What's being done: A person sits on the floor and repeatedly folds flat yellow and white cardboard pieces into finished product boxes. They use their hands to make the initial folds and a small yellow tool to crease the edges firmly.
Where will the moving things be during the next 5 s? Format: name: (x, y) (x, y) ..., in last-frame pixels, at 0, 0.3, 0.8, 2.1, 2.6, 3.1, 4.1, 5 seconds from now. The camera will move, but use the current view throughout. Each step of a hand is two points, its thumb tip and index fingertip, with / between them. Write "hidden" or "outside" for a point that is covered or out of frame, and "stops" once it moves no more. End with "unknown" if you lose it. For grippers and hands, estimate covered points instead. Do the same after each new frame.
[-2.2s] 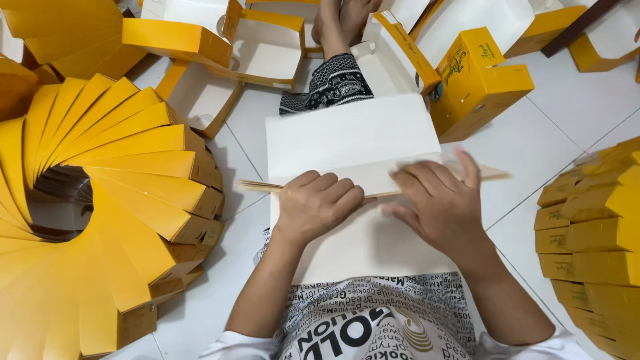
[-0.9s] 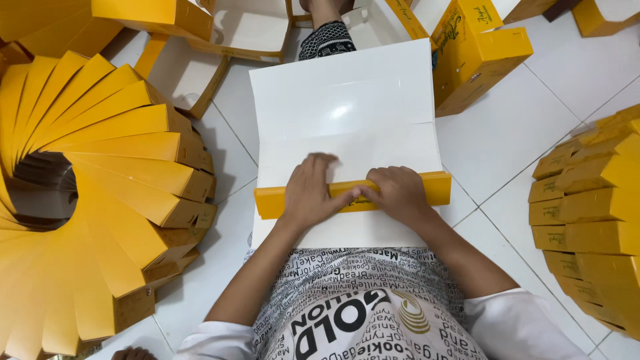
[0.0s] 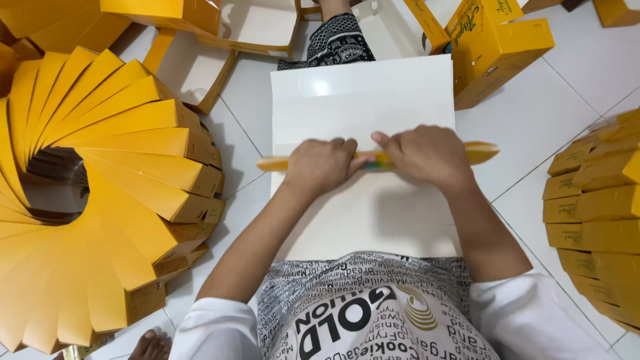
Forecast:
bundle of flat yellow and white box blanks: (365, 135) (366, 123) (362, 137) (361, 137) (363, 125) (294, 172) (322, 139) (349, 152)
left hand: (371, 163)/(346, 157) (367, 122)/(343, 121) (336, 115)/(337, 110) (279, 121)/(290, 117) (264, 141)/(267, 146) (436, 169)/(429, 180) (460, 171)/(411, 155) (380, 151)/(300, 139)
right hand: (377, 135)/(401, 159) (372, 104)/(389, 113) (380, 115)/(387, 104) (374, 114)/(381, 103) (376, 121)/(407, 93) (506, 164)/(499, 137) (417, 192)/(471, 161) (339, 193)/(409, 161)

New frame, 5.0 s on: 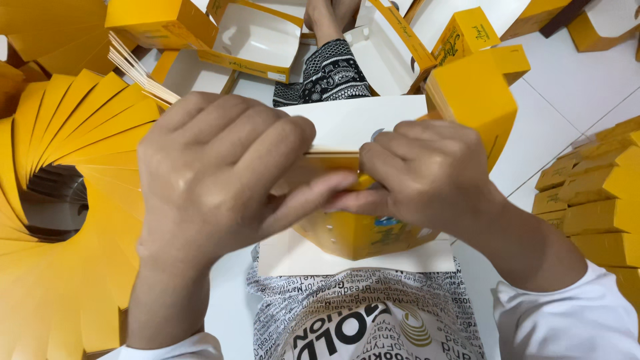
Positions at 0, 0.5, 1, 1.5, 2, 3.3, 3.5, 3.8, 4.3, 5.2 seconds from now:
bundle of flat yellow and white box blanks: (335, 175) (331, 136) (346, 156) (347, 153) (354, 140) (368, 142) (374, 145) (370, 146) (368, 143) (377, 139)
left hand: (359, 175)/(289, 164) (373, 204)/(374, 208) (359, 237)/(366, 217) (360, 218)/(360, 204) (353, 175)/(353, 151) (349, 191)/(348, 181) (350, 179)/(352, 161) (295, 162)/(298, 154) (322, 229)/(313, 202) (288, 164)/(290, 159)
right hand: (328, 212)/(391, 182) (391, 168)/(403, 155) (373, 224)/(372, 218) (368, 216)/(372, 213) (364, 191)/(366, 173) (362, 215)/(365, 197) (353, 199)/(363, 179) (338, 206)/(334, 192) (343, 204)/(342, 200) (334, 214)/(330, 205)

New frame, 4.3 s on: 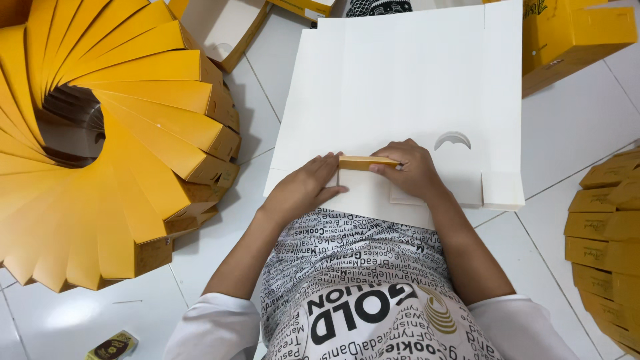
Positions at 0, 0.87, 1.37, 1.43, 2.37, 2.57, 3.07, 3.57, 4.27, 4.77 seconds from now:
bundle of flat yellow and white box blanks: (415, 105) (423, 102) (357, 165) (367, 182) (356, 126) (345, 114) (341, 101) (352, 104) (376, 100) (373, 97)
left hand: (346, 194)/(340, 163) (317, 117)/(319, 111) (260, 80)/(273, 54) (172, 61)/(196, 20) (382, 205)/(386, 187) (387, 205)/(391, 189) (388, 162)/(388, 150) (368, 124)/(368, 91) (366, 187)/(369, 177) (384, 149)/(383, 137)
right hand: (372, 170)/(372, 166) (361, 180)/(358, 169) (477, 225)/(460, 213) (550, 238)/(511, 229) (400, 200)/(411, 178) (411, 164)/(434, 143) (419, 142)/(408, 122) (368, 163)/(355, 130) (393, 175)/(394, 172) (370, 177)/(387, 167)

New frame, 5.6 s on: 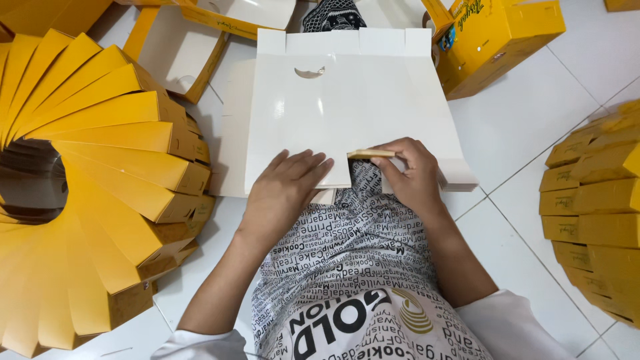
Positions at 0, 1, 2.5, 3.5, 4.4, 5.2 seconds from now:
bundle of flat yellow and white box blanks: (352, 110) (372, 102) (346, 61) (397, 125) (362, 159) (465, 127)
stack of flat white cardboard blanks: (232, 135) (232, 135) (232, 135) (232, 135) (451, 90) outside
left hand: (322, 193)/(329, 169) (320, 154)/(292, 126) (261, 183)/(270, 165) (325, 208)/(333, 185) (270, 176)/(283, 170) (339, 191)/(339, 183)
right hand: (375, 163)/(378, 160) (335, 184)/(320, 141) (393, 127)/(394, 121) (356, 195)/(344, 185) (346, 246)/(350, 249) (381, 270)/(362, 265)

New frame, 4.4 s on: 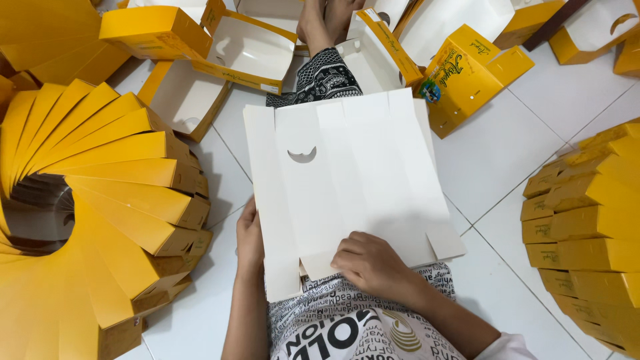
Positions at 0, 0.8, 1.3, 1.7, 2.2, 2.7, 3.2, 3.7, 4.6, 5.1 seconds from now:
bundle of flat yellow and white box blanks: (350, 190) (436, 152) (344, 106) (331, 84) (340, 86) (342, 1) stops
stack of flat white cardboard blanks: (424, 130) outside (451, 19) outside (382, 25) hidden hidden hidden hidden hidden
single yellow and white cardboard box blank: hidden hidden hidden hidden hidden outside (386, 43) (339, 31) (329, 73) (327, 71)
left hand: (266, 206)/(278, 201) (329, 217)/(329, 209) (268, 163)/(265, 154) (257, 138)/(255, 129) (283, 140)/(266, 121) (302, 47)/(296, 47) (354, 80)/(357, 70) (374, 87)/(379, 105) (357, 105)/(367, 100) (350, 103)/(345, 86)
right hand: (337, 271)/(341, 275) (368, 287)/(351, 284) (316, 215)/(294, 215) (305, 174)/(287, 175) (326, 157)/(317, 157) (350, 52)/(342, 50) (355, 81)/(357, 82) (371, 96)/(382, 73) (378, 97)/(375, 93) (375, 112)/(359, 90)

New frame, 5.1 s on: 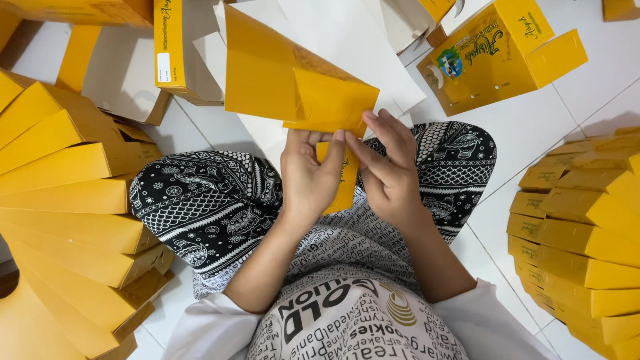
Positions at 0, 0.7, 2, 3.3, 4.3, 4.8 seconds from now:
single yellow and white cardboard box blank: (305, 100) (326, 135) (339, 114) outside outside (268, 26)
left hand: (336, 143)/(330, 120) (338, 121)/(340, 115) (381, 125)/(372, 113) (279, 49)/(292, 38) (314, 48)/(312, 39) (308, 25)/(300, 11)
right hand: (368, 159)/(348, 142) (398, 141)/(392, 136) (399, 128)/(396, 125) (331, 58)/outside (334, 39)/(324, 30) (314, 59)/(317, 44)

